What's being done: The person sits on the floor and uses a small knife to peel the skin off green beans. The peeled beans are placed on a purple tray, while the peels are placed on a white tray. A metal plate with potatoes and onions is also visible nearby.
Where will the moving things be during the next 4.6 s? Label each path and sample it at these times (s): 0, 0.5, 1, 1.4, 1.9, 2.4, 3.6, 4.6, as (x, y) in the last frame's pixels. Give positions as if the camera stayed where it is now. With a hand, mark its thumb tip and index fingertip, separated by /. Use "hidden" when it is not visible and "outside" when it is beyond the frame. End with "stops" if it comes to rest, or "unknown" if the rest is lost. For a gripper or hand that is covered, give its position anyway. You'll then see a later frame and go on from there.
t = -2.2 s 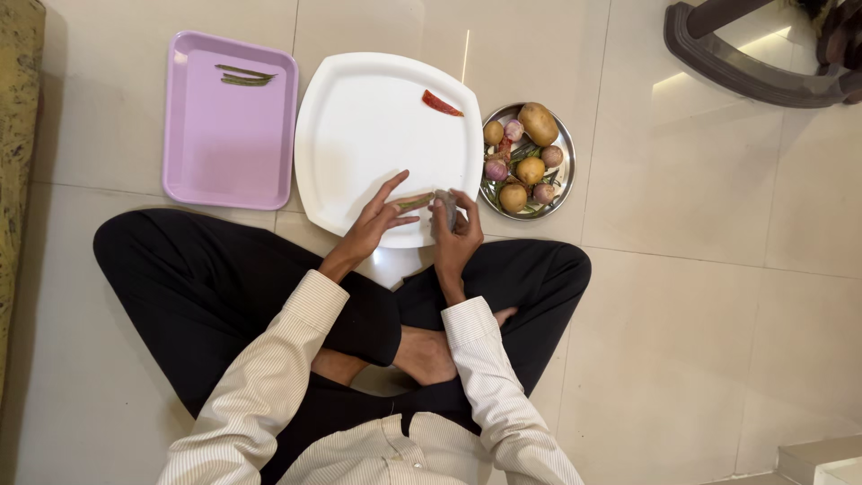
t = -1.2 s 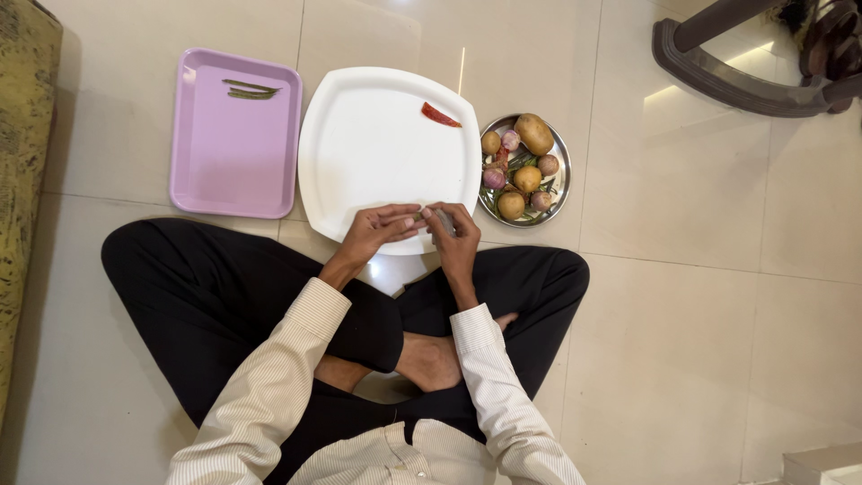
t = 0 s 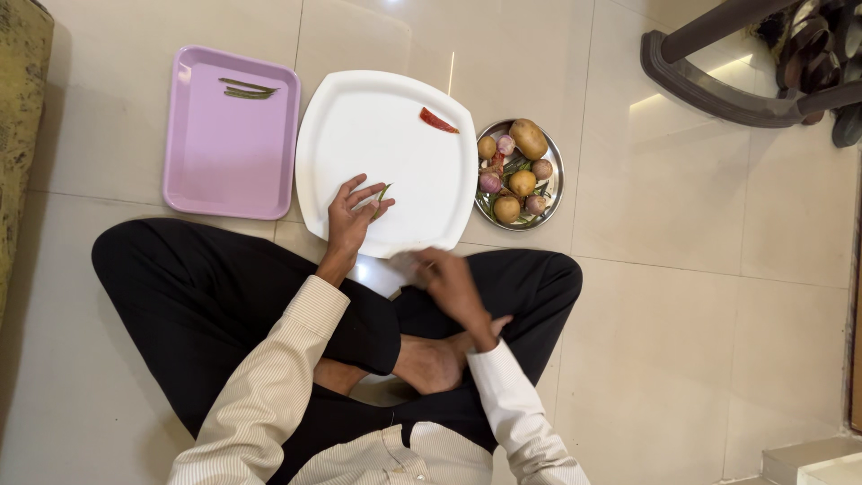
green bean: (382, 193) (367, 192) (367, 191) (358, 178) (358, 181) (373, 193) (394, 218) (401, 223)
small grey cloth: (409, 265) (413, 189) (447, 232) (385, 244) (390, 268) (387, 259) (424, 231) (416, 231)
left hand: (375, 202)/(365, 176) (361, 195)/(345, 174) (360, 195)/(342, 174) (346, 184)/(342, 168) (346, 184)/(355, 174) (360, 196)/(369, 185) (407, 226)/(408, 202) (404, 230)/(402, 193)
right hand: (418, 266)/(414, 251) (413, 196)/(408, 181) (440, 243)/(440, 227) (377, 253)/(376, 233) (389, 277)/(376, 256) (383, 269)/(379, 243) (419, 235)/(429, 214) (420, 238)/(420, 217)

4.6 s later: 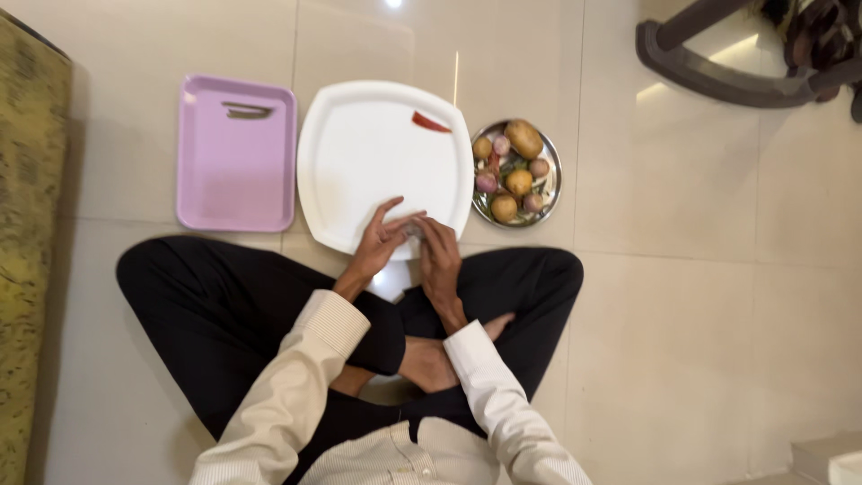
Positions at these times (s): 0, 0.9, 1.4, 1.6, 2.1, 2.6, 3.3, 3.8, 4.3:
small grey cloth: (419, 232) (419, 233) (433, 234) (429, 237) (410, 237) (428, 232) (417, 249) (401, 243) (404, 244)
left hand: (408, 232)/(405, 197) (410, 238)/(412, 204) (412, 238)/(410, 205) (409, 235)/(410, 205) (402, 233)/(404, 202) (402, 237)/(405, 200) (369, 202)/(399, 192) (364, 202)/(403, 189) (359, 200)/(402, 186)
right hand: (424, 239)/(422, 218) (425, 239)/(424, 219) (429, 237)/(432, 217) (424, 239)/(428, 221) (417, 243)/(416, 226) (423, 238)/(424, 218) (408, 247)/(410, 230) (396, 246)/(394, 225) (387, 248)/(396, 228)

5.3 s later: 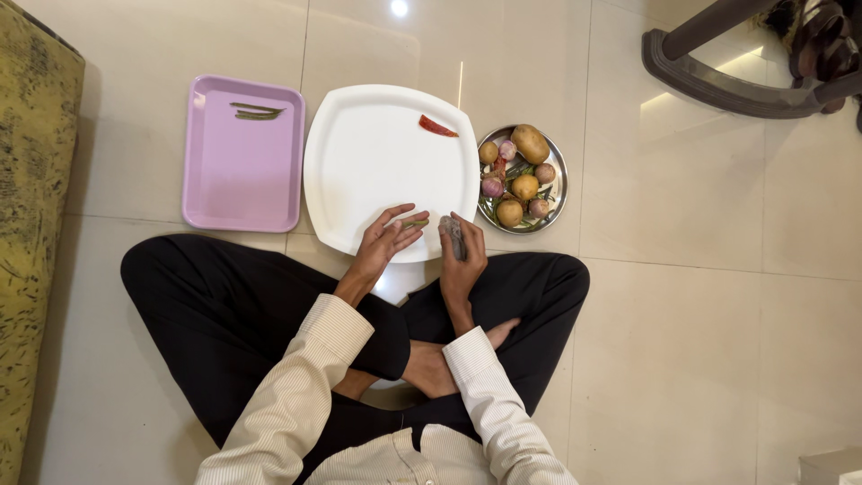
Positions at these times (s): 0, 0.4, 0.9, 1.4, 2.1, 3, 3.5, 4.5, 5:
small grey cloth: (455, 236) (439, 233) (430, 235) (437, 238) (400, 249) (429, 236) (430, 235) (419, 246) (424, 239)
left hand: (399, 218)/(415, 207) (407, 223)/(418, 208) (408, 229)/(415, 203) (412, 232)/(413, 202) (374, 205)/(409, 197) (406, 228)/(408, 194) (407, 228)/(409, 197) (363, 200)/(410, 196) (378, 208)/(420, 198)
right hand: (442, 231)/(453, 215) (433, 233)/(438, 214) (428, 235)/(433, 219) (425, 237)/(433, 221) (397, 251)/(399, 232) (423, 235)/(430, 218) (423, 234)/(431, 217) (407, 247)/(413, 228) (408, 238)/(422, 219)

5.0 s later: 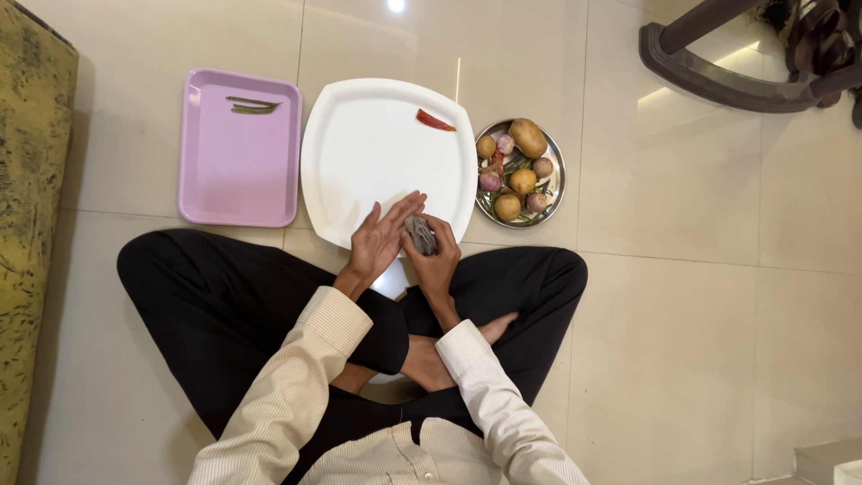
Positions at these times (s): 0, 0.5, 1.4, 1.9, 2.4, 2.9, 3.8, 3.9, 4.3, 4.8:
small grey cloth: (422, 234) (432, 231) (446, 229) (422, 242) (435, 235) (431, 236) (408, 246) (409, 248) (416, 244) (422, 236)
left hand: (375, 203)/(417, 193) (410, 226)/(426, 212) (402, 216)/(416, 198) (403, 219)/(410, 193) (405, 220)/(410, 194) (404, 218)/(412, 195) (379, 202)/(410, 199) (378, 200)/(415, 200) (381, 200)/(420, 203) (400, 218)/(414, 203)
right hand: (405, 234)/(420, 214) (423, 230)/(428, 215) (435, 226)/(446, 208) (411, 239)/(415, 220) (421, 230)/(426, 214) (422, 232)/(427, 216) (397, 245)/(398, 230) (396, 246)/(397, 230) (402, 242)/(405, 225) (411, 232)/(417, 218)

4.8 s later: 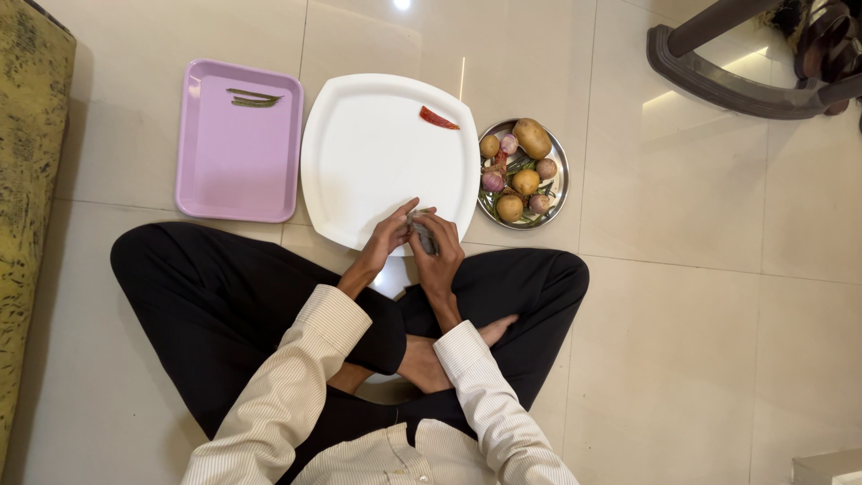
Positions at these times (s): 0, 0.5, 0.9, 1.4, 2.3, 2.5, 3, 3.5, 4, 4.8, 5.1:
green bean: (418, 213) (416, 218) (412, 219) (408, 211) (409, 217) (407, 216) (407, 220) (408, 215) (392, 192) (410, 133) (413, 134)
small grey cloth: (423, 234) (437, 230) (432, 226) (433, 233) (425, 232) (425, 234) (431, 230) (442, 223) (445, 205) (466, 153) (450, 144)
left hand: (401, 216)/(416, 200) (404, 221)/(400, 182) (404, 221)/(409, 188) (398, 220)/(406, 190) (408, 227)/(414, 202) (400, 221)/(411, 199) (408, 227)/(413, 206) (407, 207)/(410, 211) (381, 179)/(374, 194) (394, 138)/(405, 130) (403, 136)/(416, 127)
right hand: (412, 230)/(419, 216) (426, 223)/(433, 212) (421, 223)/(430, 211) (420, 229)/(428, 216) (411, 230)/(421, 211) (408, 232)/(421, 210) (421, 230)/(428, 214) (435, 221)/(435, 203) (443, 203)/(441, 182) (467, 143)/(460, 131) (439, 147)/(445, 127)

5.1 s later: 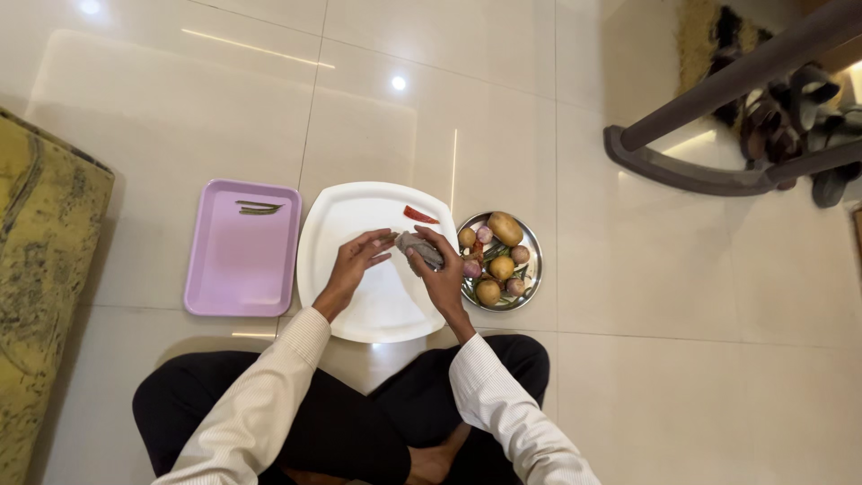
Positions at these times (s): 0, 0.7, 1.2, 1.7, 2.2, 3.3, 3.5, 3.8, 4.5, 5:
green bean: (388, 238) (385, 262) (397, 251) (398, 246) (391, 253) (393, 255) (397, 255) (394, 254) stops
small grey cloth: (420, 249) (411, 271) (407, 271) (414, 263) (405, 269) (408, 268) (418, 258) (413, 265) (399, 271) (422, 267)
left hand: (378, 242)/(390, 232) (386, 265)/(396, 240) (387, 268)/(398, 235) (386, 262)/(404, 234) (384, 264)/(386, 230) (389, 263)/(395, 233) (389, 260)/(397, 234) (375, 238)/(402, 230) (364, 230)/(404, 233) (352, 226)/(396, 225)
right hand: (409, 253)/(415, 234) (400, 274)/(403, 254) (398, 271)/(401, 251) (404, 266)/(408, 244) (399, 267)/(405, 248) (400, 267)/(402, 252) (410, 258)/(415, 243) (399, 261)/(402, 250) (386, 270)/(387, 258) (402, 265)/(412, 252)

